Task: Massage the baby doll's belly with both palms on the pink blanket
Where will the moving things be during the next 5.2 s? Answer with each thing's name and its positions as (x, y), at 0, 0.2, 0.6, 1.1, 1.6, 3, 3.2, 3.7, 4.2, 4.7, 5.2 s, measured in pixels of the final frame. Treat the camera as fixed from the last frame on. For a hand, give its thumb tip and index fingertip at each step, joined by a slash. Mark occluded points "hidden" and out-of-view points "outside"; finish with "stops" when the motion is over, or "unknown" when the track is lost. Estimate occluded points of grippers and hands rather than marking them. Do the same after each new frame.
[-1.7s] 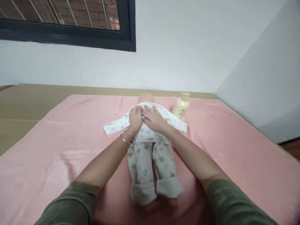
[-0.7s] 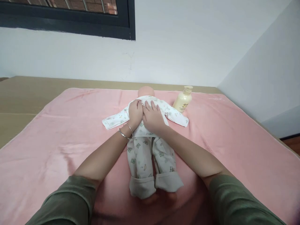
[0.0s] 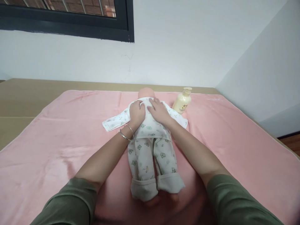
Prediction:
left hand: (141, 103)/(144, 103) (141, 103)/(144, 102) (142, 103)/(144, 103) (146, 106)/(147, 105) (142, 103)/(145, 105) (146, 107)/(146, 106) (147, 108)/(148, 106) (148, 108)/(147, 109) (144, 104)/(145, 108) (144, 105)/(145, 107) (145, 107)/(146, 107)
right hand: (148, 106)/(149, 99) (152, 104)/(155, 100) (150, 104)/(151, 98) (150, 104)/(147, 99) (146, 113)/(144, 104) (151, 106)/(151, 101) (152, 104)/(152, 101) (151, 104)/(151, 100) (148, 110)/(147, 107) (148, 108)/(150, 99) (150, 108)/(150, 103)

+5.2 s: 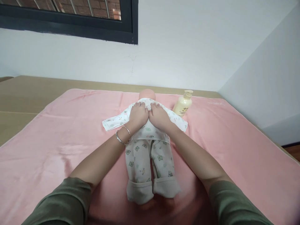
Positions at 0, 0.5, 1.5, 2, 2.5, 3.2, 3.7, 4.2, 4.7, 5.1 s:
right hand: (150, 110)/(150, 104) (151, 108)/(150, 107) (149, 109)/(150, 103) (151, 106)/(153, 101) (150, 110)/(149, 109) (149, 112)/(150, 112) (151, 107)/(151, 106) (150, 108)/(149, 104) stops

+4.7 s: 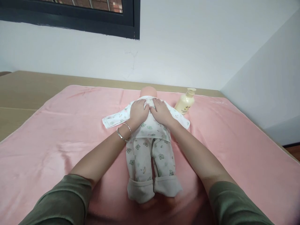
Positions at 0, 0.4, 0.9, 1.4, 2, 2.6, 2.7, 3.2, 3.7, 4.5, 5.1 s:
left hand: (147, 103)/(147, 102) (148, 109)/(148, 111) (147, 104)/(147, 107) (147, 103)/(147, 102) (148, 107)/(147, 107) (148, 105)/(147, 103) (147, 105)/(147, 102) (148, 107)/(149, 105) (148, 106)/(146, 106) (149, 108)/(149, 108) (146, 104)/(145, 108)
right hand: (150, 106)/(150, 101) (151, 105)/(151, 101) (151, 106)/(151, 102) (151, 108)/(152, 104) (152, 105)/(153, 100) (151, 105)/(152, 98) (151, 105)/(152, 99) (152, 105)/(152, 100) (153, 104)/(152, 99) (153, 105)/(152, 102) (150, 109)/(149, 107)

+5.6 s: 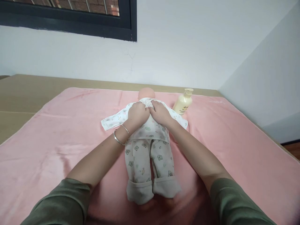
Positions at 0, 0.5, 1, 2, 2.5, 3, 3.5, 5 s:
left hand: (145, 108)/(145, 112) (144, 105)/(145, 104) (144, 105)/(146, 103) (144, 106)/(146, 104) (143, 106)/(145, 105) (145, 105)/(146, 103) (170, 88)/(174, 91) (159, 95)/(179, 97)
right hand: (150, 106)/(149, 105) (151, 108)/(146, 105) (151, 105)/(149, 101) (150, 107)/(148, 98) (152, 104)/(147, 96) (162, 92)/(155, 85) (213, 69)/(200, 65) (176, 91)/(176, 91)

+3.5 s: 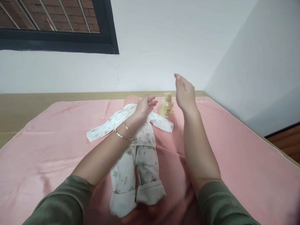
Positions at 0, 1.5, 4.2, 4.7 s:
left hand: (148, 95)/(154, 96) (125, 104)/(149, 103) unknown
right hand: (178, 75)/(171, 72) (157, 96)/(158, 96) (70, 175)/(90, 107) outside/(47, 176)

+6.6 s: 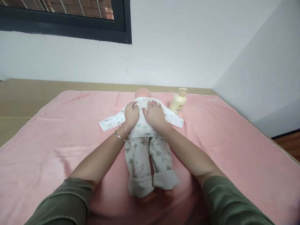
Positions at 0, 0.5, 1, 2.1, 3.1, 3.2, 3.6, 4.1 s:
left hand: (136, 106)/(139, 102) (135, 106)/(139, 103) (135, 106)/(139, 102) (135, 106)/(139, 102) (138, 106)/(141, 102) (138, 106)/(141, 103) (143, 106)/(144, 104) (142, 104)/(142, 105)
right hand: (143, 108)/(148, 101) (141, 110)/(147, 100) (142, 106)/(139, 104) (145, 107)/(149, 99) (145, 106)/(146, 99) (144, 110)/(143, 102) (148, 104)/(148, 98) (146, 108)/(146, 106)

